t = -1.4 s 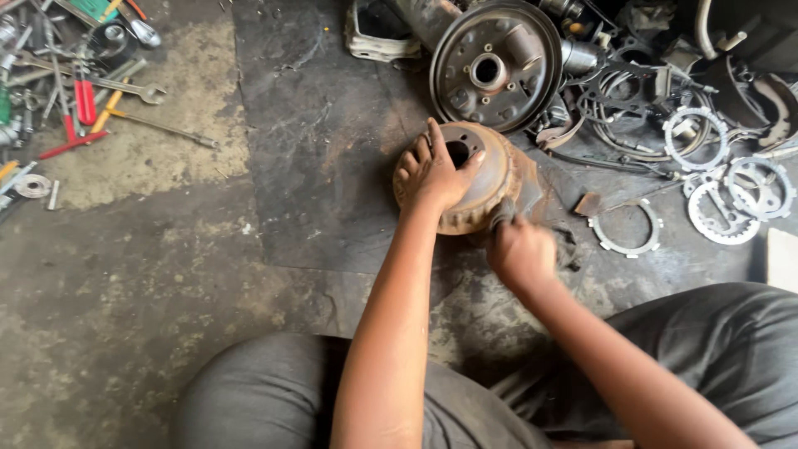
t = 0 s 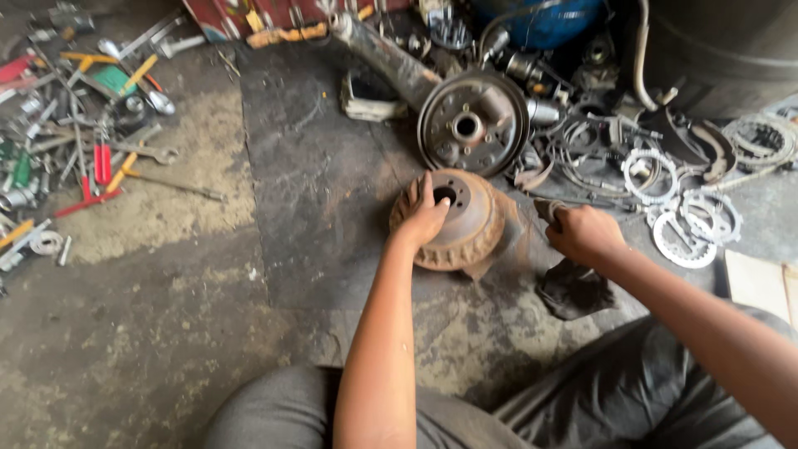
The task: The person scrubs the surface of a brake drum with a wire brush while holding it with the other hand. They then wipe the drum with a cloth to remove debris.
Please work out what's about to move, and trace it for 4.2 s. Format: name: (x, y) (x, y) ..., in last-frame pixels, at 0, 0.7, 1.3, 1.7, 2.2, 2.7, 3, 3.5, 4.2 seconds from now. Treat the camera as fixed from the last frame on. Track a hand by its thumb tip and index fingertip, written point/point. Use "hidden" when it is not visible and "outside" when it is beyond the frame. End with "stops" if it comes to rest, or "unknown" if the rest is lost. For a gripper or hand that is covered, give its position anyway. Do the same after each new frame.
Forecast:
dark grey cloth rag: (574, 279) (567, 252) (545, 265) (540, 257) (540, 257) (514, 251) (517, 236) (515, 217) (509, 222)
left hand: (449, 200)/(425, 171) (464, 203)/(446, 205) (432, 153)/(430, 169) (475, 212)/(449, 185) (469, 205)/(452, 181) (464, 196)/(453, 170) (478, 213)/(454, 171) (482, 215)/(440, 150) (480, 212)/(443, 160)
right hand: (550, 233)/(562, 231) (587, 187)/(547, 211) (549, 228)/(562, 233) (552, 239)/(554, 241) (553, 207)/(547, 220) (504, 238)/(502, 228) (477, 196)/(459, 185) (518, 239)/(514, 230) (492, 204)/(486, 193)

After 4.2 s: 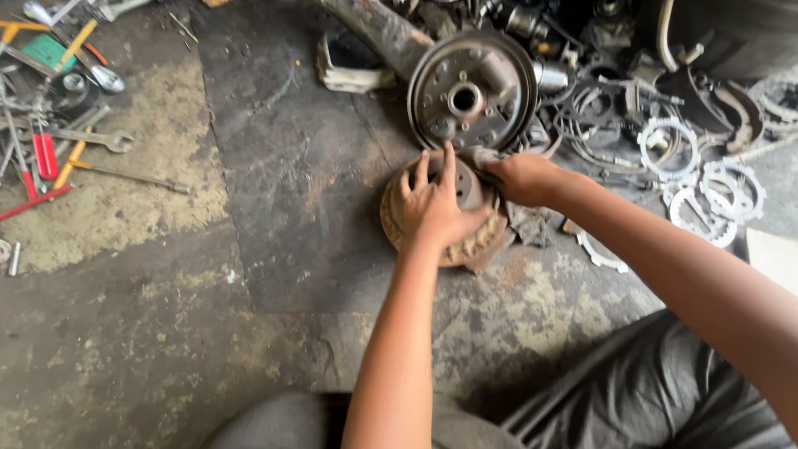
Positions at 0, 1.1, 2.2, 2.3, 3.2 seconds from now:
rusty brake drum: (443, 210) (461, 207) (481, 219) stops
dark grey cloth rag: (517, 207) (467, 255) (461, 254) (465, 224) (739, 222)
left hand: (487, 205)/(441, 142) (456, 158)/(439, 141) (403, 118)/(390, 123) (405, 118)/(389, 121) (517, 208)/(492, 192)
right hand: (497, 188)/(490, 175) (403, 248)/(398, 222) (435, 201)/(442, 183) (484, 190)/(493, 172) outside

